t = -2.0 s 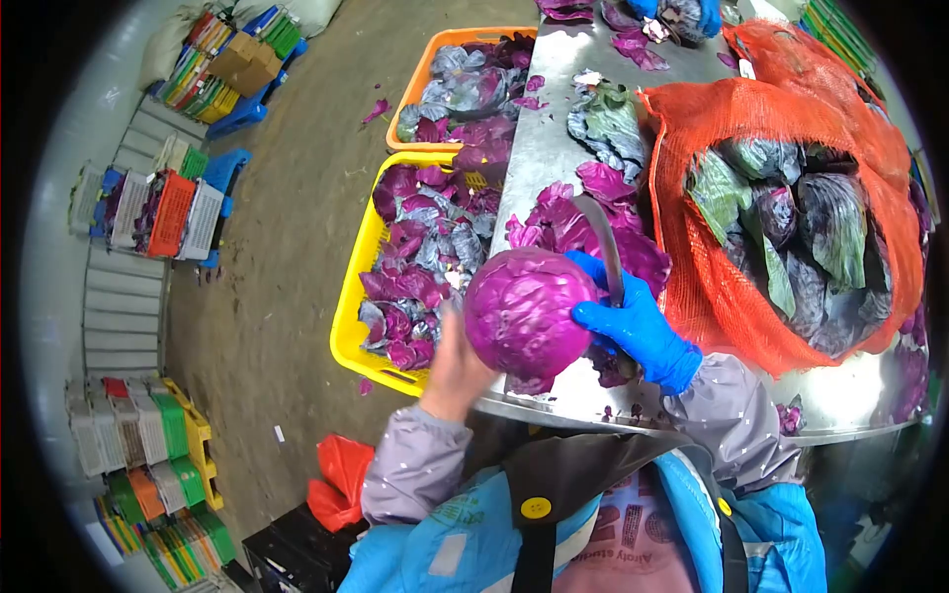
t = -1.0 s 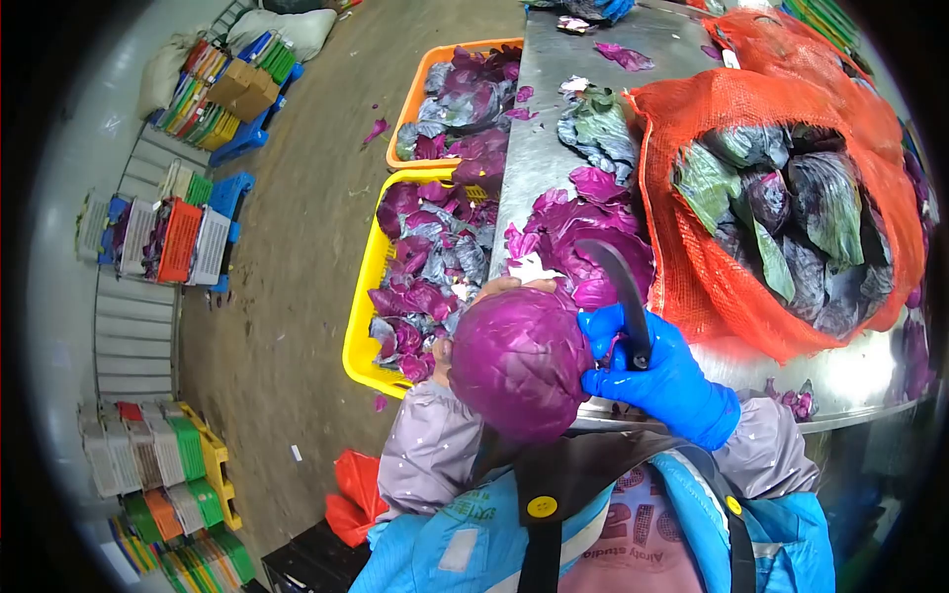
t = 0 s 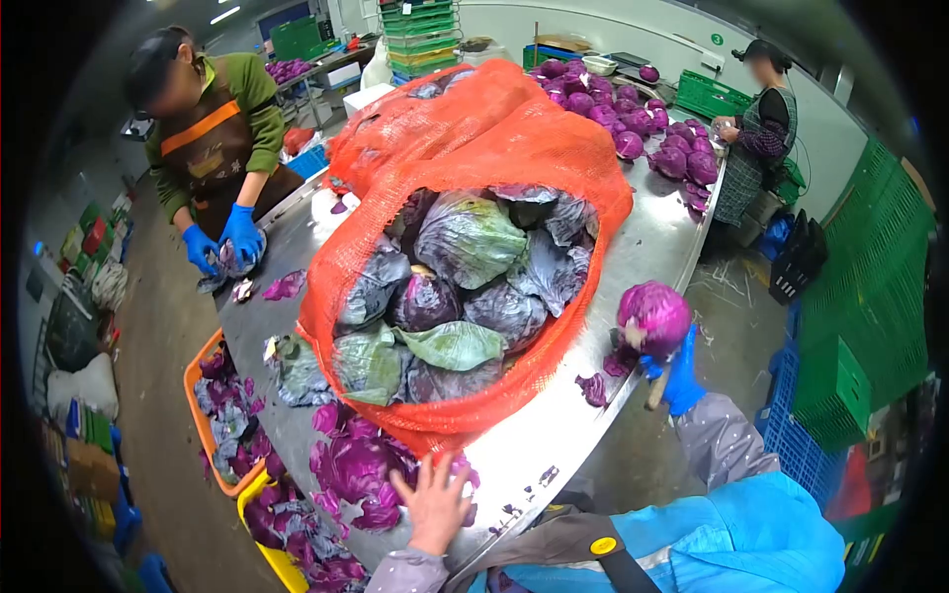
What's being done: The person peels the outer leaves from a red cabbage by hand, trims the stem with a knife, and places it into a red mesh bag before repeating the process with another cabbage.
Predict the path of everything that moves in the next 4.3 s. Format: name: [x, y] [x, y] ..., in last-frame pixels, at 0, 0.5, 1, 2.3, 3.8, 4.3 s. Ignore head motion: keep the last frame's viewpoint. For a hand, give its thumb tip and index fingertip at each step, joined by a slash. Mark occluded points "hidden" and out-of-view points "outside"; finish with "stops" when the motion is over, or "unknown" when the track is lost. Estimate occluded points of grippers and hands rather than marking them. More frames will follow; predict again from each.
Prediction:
curved knife: [660, 381] [562, 269] [549, 310] [360, 503] [301, 520] [322, 518]
peeled red cabbage: [654, 319] [622, 197] [622, 197] hidden hidden hidden
red cabbage: [504, 314] [504, 314] [511, 309] [369, 536] [364, 553] [359, 545]
left hand: [466, 499]/[461, 472] [384, 383]/[374, 356] [512, 312]/[471, 304] [378, 546]/[322, 537] [390, 578]/[328, 555] [373, 543]/[325, 547]
right hand: [684, 326]/[652, 324] [557, 283]/[553, 288] [540, 304]/[535, 337] [400, 509]/[365, 490] [323, 518]/[311, 509] [342, 510]/[321, 506]

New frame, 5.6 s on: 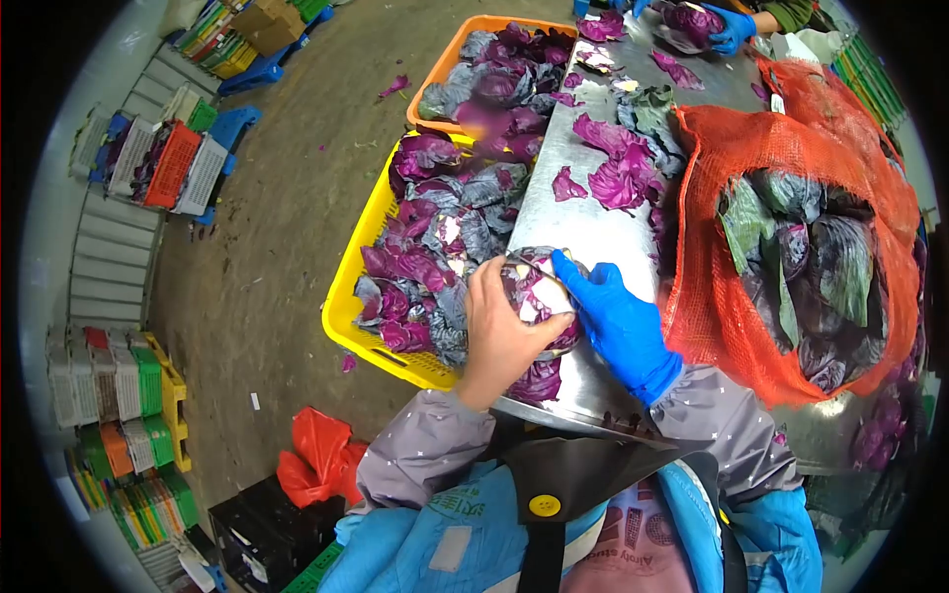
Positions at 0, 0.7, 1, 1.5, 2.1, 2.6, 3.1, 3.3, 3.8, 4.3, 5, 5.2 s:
curved knife: [546, 267] [589, 211] [622, 263] [541, 270] [577, 210] [637, 268] [537, 221] [550, 216] [595, 272] [641, 243] [603, 222] [611, 220]
red cabbage: [534, 304] [570, 327] [521, 311] [533, 304] [572, 318] [547, 297] [558, 289] [553, 291] [560, 320] [568, 295] [593, 283] [599, 284]
left hand: [563, 316]/[499, 256] [575, 355]/[539, 285] [519, 339]/[475, 271] [562, 326]/[504, 257] [570, 341]/[533, 266] [561, 336]/[514, 256] [572, 321]/[531, 249] [565, 324]/[528, 249] [544, 359]/[531, 279] [582, 324]/[540, 252] [625, 312]/[595, 242] [622, 311]/[598, 242]
right hand: [581, 310]/[561, 258] [592, 244]/[597, 228] [617, 295]/[623, 295] [578, 308]/[559, 257] [583, 249]/[585, 214] [631, 300]/[640, 268] [578, 254]/[555, 224] [559, 241]/[557, 221] [599, 296]/[594, 292] [650, 292]/[653, 247] [620, 255]/[610, 223] [619, 248]/[614, 230]

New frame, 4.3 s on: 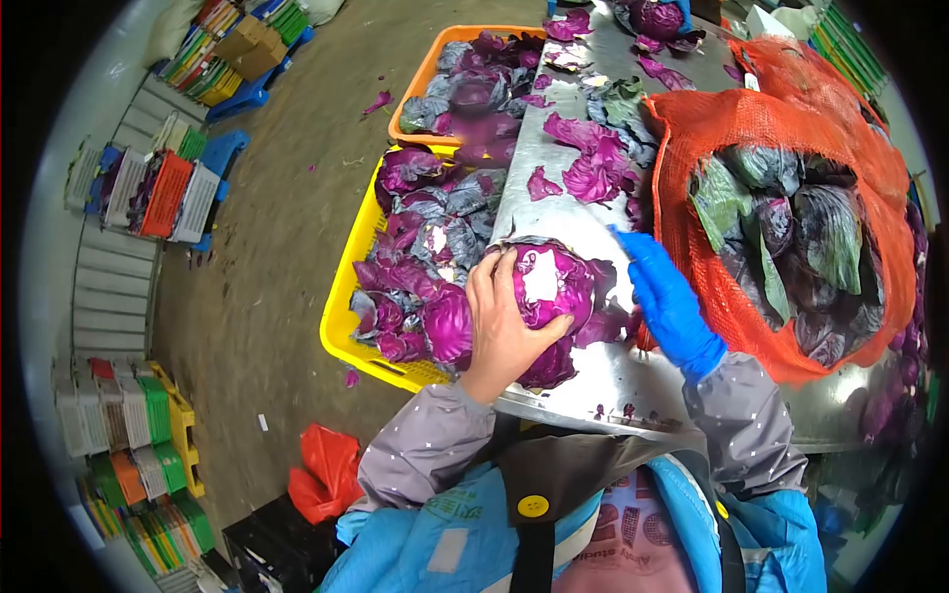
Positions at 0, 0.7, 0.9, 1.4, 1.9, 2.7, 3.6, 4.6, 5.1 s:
curved knife: [611, 231] [576, 215] [585, 213] [591, 227] [591, 225] [532, 272] [546, 216] [569, 266] [565, 240]
red cabbage: [544, 289] [569, 276] [575, 276] [576, 293] [541, 303] [540, 301] [541, 323] [531, 321] [538, 344]
left hand: [562, 317]/[512, 250] [605, 302]/[566, 235] [602, 301]/[570, 235] [599, 318]/[577, 253] [555, 344]/[507, 272] [573, 321]/[520, 258] [557, 365]/[521, 290] [544, 346]/[517, 279] [555, 381]/[536, 320]
right hand: [626, 278]/[623, 234] [595, 246]/[584, 216] [596, 240]/[590, 223] [600, 257]/[600, 238] [593, 257]/[598, 243] [565, 295]/[535, 258] [561, 241]/[558, 218] [554, 303]/[560, 275] [567, 263]/[573, 245]

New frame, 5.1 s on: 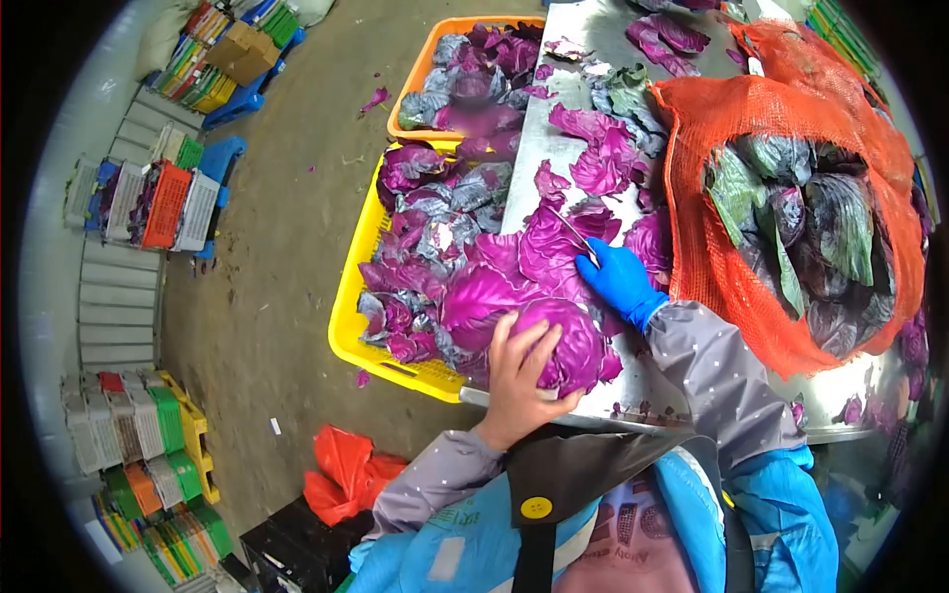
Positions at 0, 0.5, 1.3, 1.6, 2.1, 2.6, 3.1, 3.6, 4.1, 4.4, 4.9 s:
curved knife: [575, 236] [602, 225] [594, 271] [582, 278] [650, 171] [619, 246] [590, 273] [631, 240] [578, 306] [615, 272] [594, 288]
red cabbage: [553, 347] [523, 349] [537, 308] [532, 306] [514, 320] [547, 295] [556, 306] [562, 311] [571, 319] [572, 326] [552, 318]
left hand: [570, 383]/[551, 322] [529, 348]/[499, 295] [517, 292]/[500, 266] [509, 286]/[498, 263] [451, 300]/[484, 280] [506, 303]/[507, 260] [558, 332]/[525, 262] [566, 343]/[528, 270] [582, 363]/[544, 287] [578, 371]/[541, 294] [557, 355]/[513, 283]
right hand: [578, 259]/[583, 240] [591, 267]/[603, 244] [597, 314]/[600, 259] [593, 297]/[589, 251] [632, 216]/[640, 179] [591, 303]/[589, 246] [590, 326]/[604, 266] [619, 278]/[629, 268] [606, 329]/[622, 308] [633, 296]/[640, 286] [597, 331]/[617, 326]

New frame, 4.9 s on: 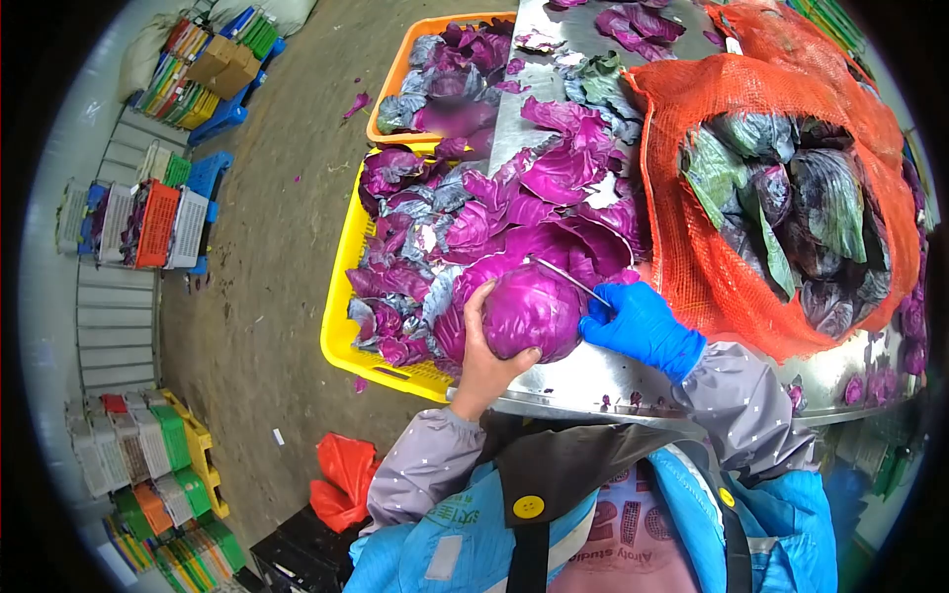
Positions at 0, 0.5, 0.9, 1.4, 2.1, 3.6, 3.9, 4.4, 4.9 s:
curved knife: [572, 282] [592, 255] [620, 256] [631, 256] [540, 291] [580, 345] [667, 270] [783, 322] [788, 444]
red cabbage: [531, 314] [532, 305] [537, 292] [559, 257] [538, 265] [567, 246] [613, 243] [751, 280] [847, 398]
left hand: [538, 351]/[490, 281] [523, 328]/[482, 277] [473, 315]/[471, 288] [558, 282]/[508, 216] [486, 266]/[519, 254] [485, 245]/[530, 227] [523, 240]/[565, 226] [656, 259]/[653, 228] [652, 391]/[681, 368]
right hand: [577, 324]/[599, 319] [589, 303]/[604, 298] [601, 299]/[592, 285] [620, 312]/[613, 302] [564, 326]/[568, 289] [569, 365]/[570, 339] [629, 310]/[640, 290] [756, 369]/[743, 313] [827, 434]/[820, 410]

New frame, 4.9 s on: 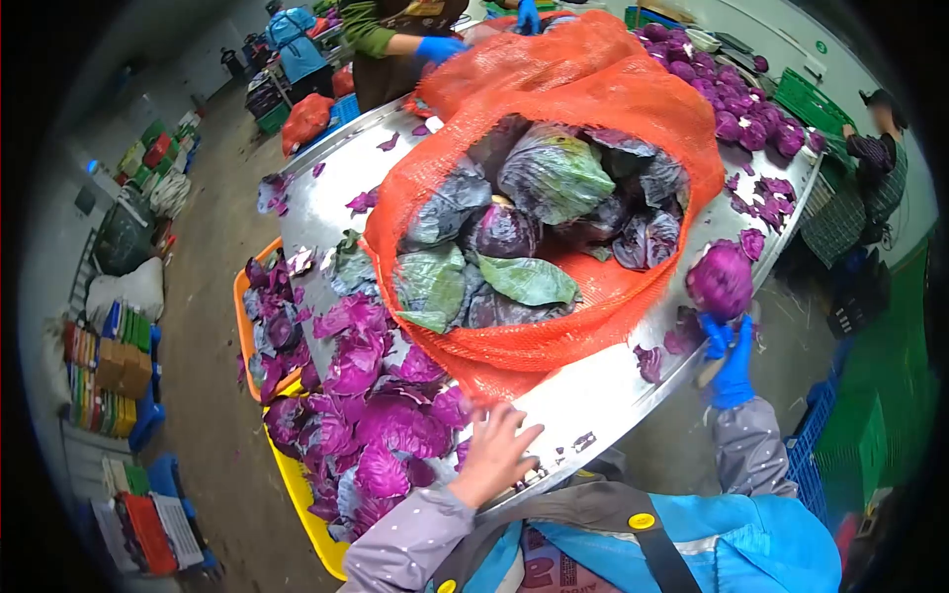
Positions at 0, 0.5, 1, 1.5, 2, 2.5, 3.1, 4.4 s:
curved knife: [718, 360] [581, 247] [570, 309] [554, 386] [412, 404] [412, 436] [424, 415] [371, 435]
red cabbage: [721, 280] [748, 183] hidden hidden hidden hidden hidden hidden
red cabbage with gray-green leaves: [512, 305] [512, 305] [515, 321] [452, 356] [398, 454] [400, 475] [387, 454] [397, 475]
left hand: [526, 456]/[530, 424] [449, 338]/[443, 315] [497, 322]/[466, 311] [376, 351]/[400, 324] [388, 460]/[370, 439] [411, 500]/[392, 485] [410, 458]/[385, 440] [427, 495]/[359, 483]
right hand: [744, 314]/[719, 308] [583, 272]/[584, 282] [559, 315]/[558, 346] [527, 410]/[517, 302] [418, 433]/[405, 404] [455, 443]/[412, 425] [458, 413]/[451, 403] [400, 441]/[381, 432]

